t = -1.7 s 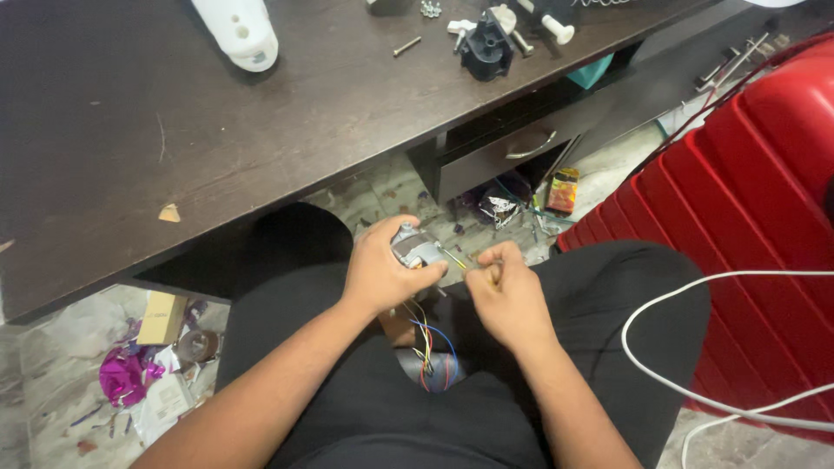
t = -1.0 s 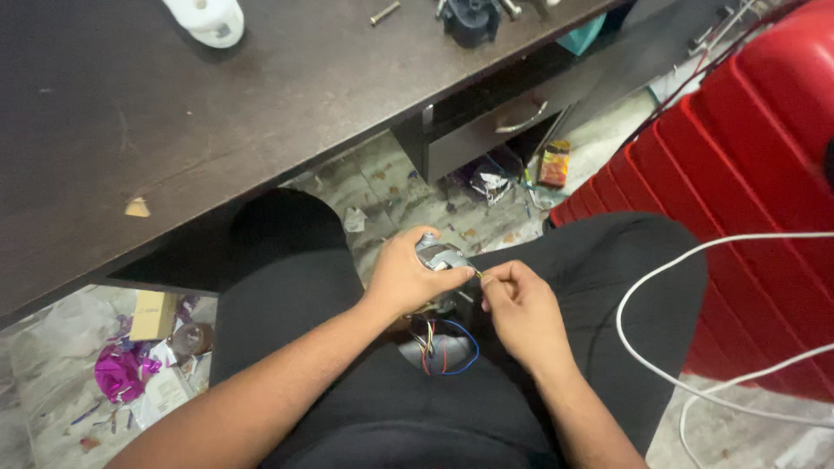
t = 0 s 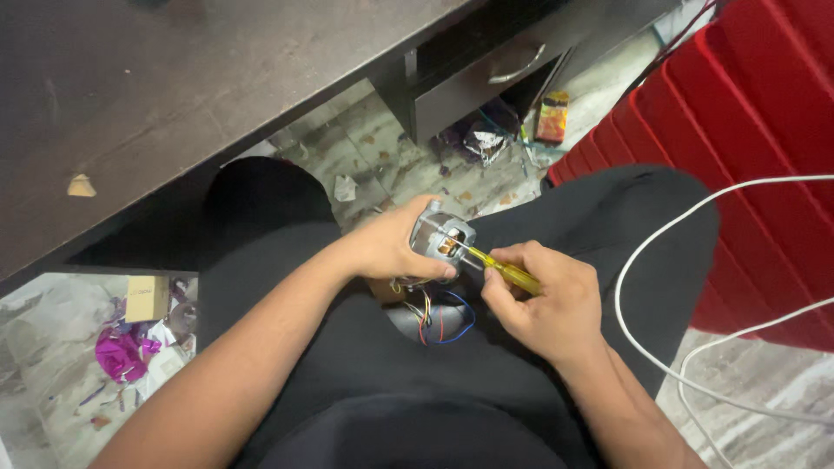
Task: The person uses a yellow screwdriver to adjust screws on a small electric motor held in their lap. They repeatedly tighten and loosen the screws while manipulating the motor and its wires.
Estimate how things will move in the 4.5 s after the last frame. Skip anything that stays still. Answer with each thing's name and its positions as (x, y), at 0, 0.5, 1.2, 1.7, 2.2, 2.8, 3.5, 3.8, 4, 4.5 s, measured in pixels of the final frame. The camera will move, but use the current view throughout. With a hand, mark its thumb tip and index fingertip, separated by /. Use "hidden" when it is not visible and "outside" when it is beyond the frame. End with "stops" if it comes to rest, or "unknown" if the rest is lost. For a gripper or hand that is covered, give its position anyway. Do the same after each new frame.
yellow screwdriver: (499, 267) (498, 267) (509, 262) (508, 254) (510, 253) (513, 249) (502, 250) (510, 249) (509, 253) (509, 246)
left hand: (446, 277)/(440, 200) (446, 284)/(434, 199) (451, 280)/(426, 199) (453, 279)/(426, 200) (456, 280)/(423, 206) (458, 279)/(422, 203) (458, 279)/(422, 209) stops
right hand: (489, 269)/(498, 257) (484, 267)/(491, 254) (492, 256)/(503, 252) (498, 254)/(506, 249) (501, 248)/(512, 249) (504, 246)/(513, 243) (495, 247)/(507, 243) (497, 246)/(508, 247) (498, 245)/(512, 252) (501, 245)/(504, 242)

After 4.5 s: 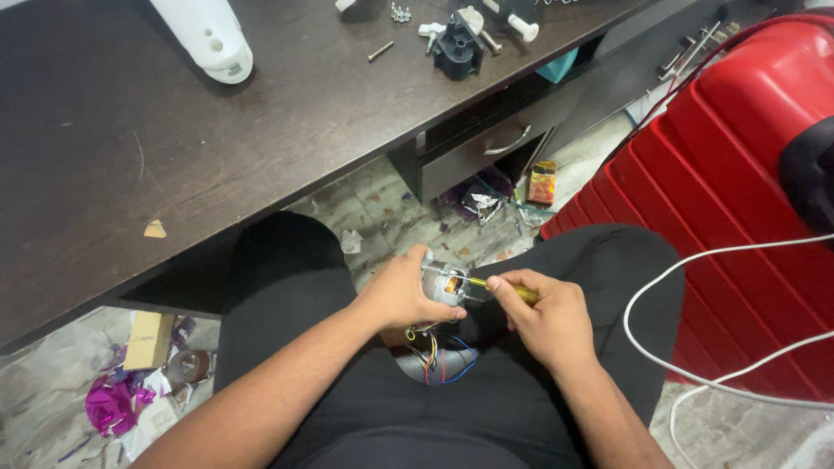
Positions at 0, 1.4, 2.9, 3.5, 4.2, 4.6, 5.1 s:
small silver electric motor with wires: (443, 283) (443, 283) (443, 288) (453, 291) (423, 226) (425, 232) (423, 247)
yellow screwdriver: (500, 288) (502, 289) (493, 295) (479, 296) (471, 277) (457, 269) (476, 263)
left hand: (458, 319)/(424, 259) (458, 319)/(424, 260) (460, 319)/(423, 255) (465, 326)/(433, 268) (432, 240)/(420, 217) (441, 251)/(413, 217) (439, 255)/(421, 233)
right hand: (493, 287)/(496, 284) (494, 288)/(495, 281) (488, 290)/(488, 295) (491, 314)/(485, 293) (445, 287)/(459, 274) (436, 277)/(449, 272) (467, 278)/(475, 260)

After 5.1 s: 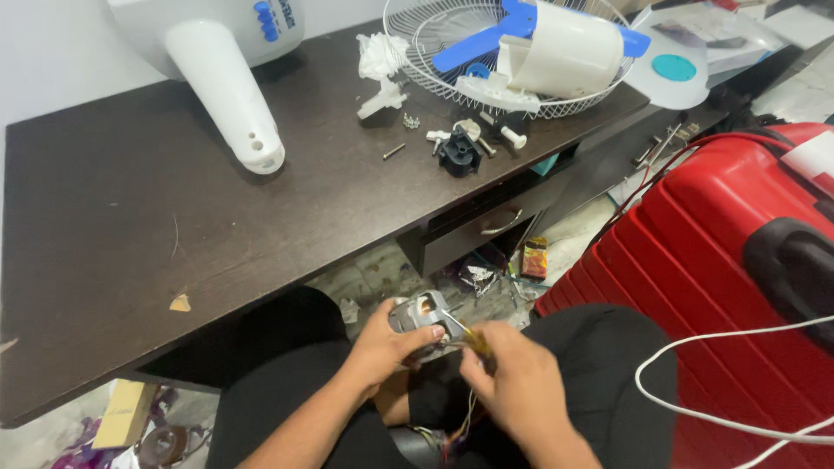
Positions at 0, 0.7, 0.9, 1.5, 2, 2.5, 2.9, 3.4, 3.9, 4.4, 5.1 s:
small silver electric motor with wires: (422, 320) (454, 372) (462, 389) (455, 402) (436, 373) (432, 380) (437, 385) (442, 378) (415, 326) (423, 336) (383, 324)
yellow screwdriver: (474, 340) (489, 331) (482, 335) (474, 351) (482, 336) (478, 336) (483, 331) (504, 325) (445, 348) (464, 342) (358, 220)
left hand: (438, 330)/(419, 307) (448, 365)/(457, 343) (459, 386)/(464, 383) (461, 375)/(469, 378) (447, 371)/(451, 358) (426, 365)/(453, 309) (435, 369)/(463, 338) (440, 345)/(454, 333) (392, 309)/(397, 301) (416, 324)/(409, 296) (383, 302)/(392, 305)
right hand: (465, 355)/(473, 338) (472, 343)/(476, 311) (470, 346)/(473, 325) (454, 362)/(458, 326) (461, 349)/(463, 330) (460, 348)/(463, 338) (460, 344)/(458, 343) (481, 334)/(486, 334) (417, 343)/(443, 320) (425, 355)/(458, 309) (362, 231)/(366, 217)

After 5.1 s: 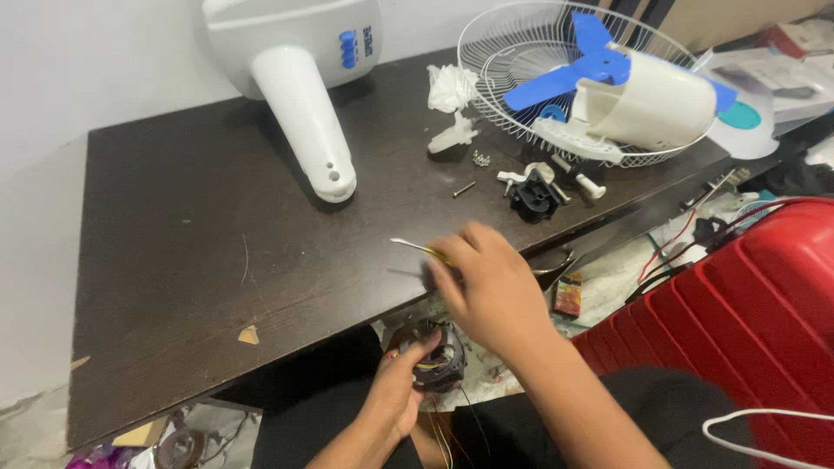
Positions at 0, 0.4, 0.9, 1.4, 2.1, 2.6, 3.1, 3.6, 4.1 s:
small silver electric motor with wires: (431, 356) (439, 359) (442, 359) (448, 365) (453, 373) stops
yellow screwdriver: (434, 254) (383, 219) (392, 226) stops
long metal bolt: (464, 189) (464, 189) (475, 281) (488, 390) (481, 394) (474, 396) (470, 398) stops
left hand: (435, 333)/(439, 335) (448, 351)/(437, 330) (453, 349)/(444, 330) (464, 363)/(452, 338) (470, 372)/(453, 347) (469, 369)/(454, 351) (460, 360)/(453, 351) (456, 356)/(452, 352) (464, 368)/(448, 351)
right hand: (436, 266)/(440, 250) (383, 230)/(388, 202) (457, 210)/(454, 202) (498, 391)/(496, 376) (492, 404)/(495, 394) (487, 411)/(486, 395) (469, 414)/(481, 393) (467, 414)/(472, 397) (477, 413)/(481, 404)

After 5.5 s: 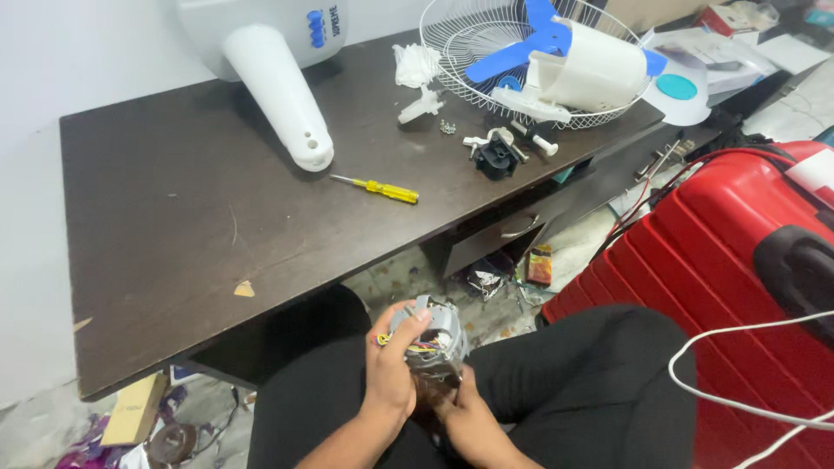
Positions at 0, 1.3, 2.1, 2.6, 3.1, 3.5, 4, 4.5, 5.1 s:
left hand: (418, 317)/(424, 307) (435, 324)/(413, 308) (434, 322)/(409, 310) (433, 321)/(409, 311) (433, 322)/(404, 311) (431, 319)/(403, 309) (435, 325)/(407, 313) (434, 321)/(406, 309) (435, 315)/(409, 304)
right hand: (431, 395)/(429, 375) (453, 359)/(452, 344) (452, 358)/(461, 349) (449, 356)/(469, 353) (455, 353)/(462, 347) (475, 354)/(465, 346) (455, 354)/(467, 349) (456, 357)/(467, 353) (458, 328)/(463, 328)

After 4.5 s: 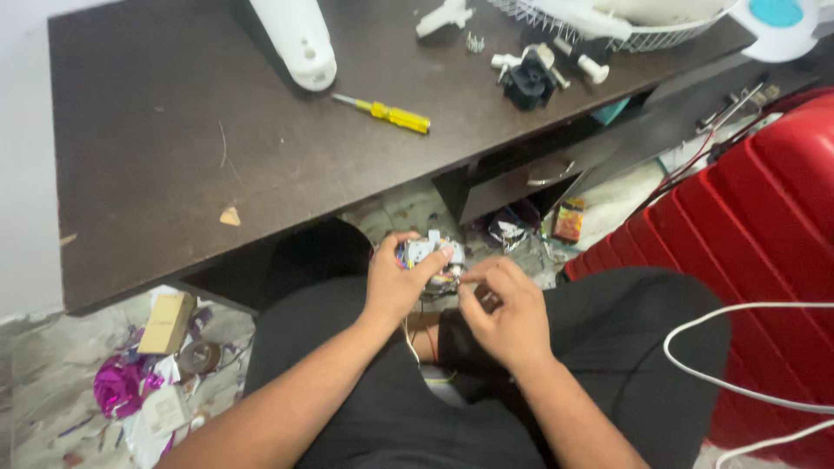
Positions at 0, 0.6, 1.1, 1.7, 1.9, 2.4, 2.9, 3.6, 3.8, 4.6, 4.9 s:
small silver electric motor with wires: (433, 263) (434, 257) (445, 277) (458, 289) (457, 291) (457, 298) (467, 300) (474, 299) stops
yellow screwdriver: (386, 113) (386, 113) (392, 122) (546, 297) (526, 305) (538, 312) (550, 320) (545, 321) stops
left hand: (444, 251)/(417, 237) (445, 245)/(420, 233) (461, 271)/(436, 250) (475, 294)/(460, 267) (473, 292)/(458, 267) (473, 293)/(466, 275) (479, 294)/(473, 271) (489, 295)/(476, 276) stops
right hand: (462, 288)/(474, 285) (466, 257)/(471, 258) (410, 142)/(420, 120) (566, 291)/(567, 267) (545, 299)/(546, 270) (552, 313)/(561, 278) (567, 317)/(582, 281) (545, 321)/(570, 283) (547, 322)/(574, 283) (535, 316)/(566, 280) (536, 316)/(570, 281)

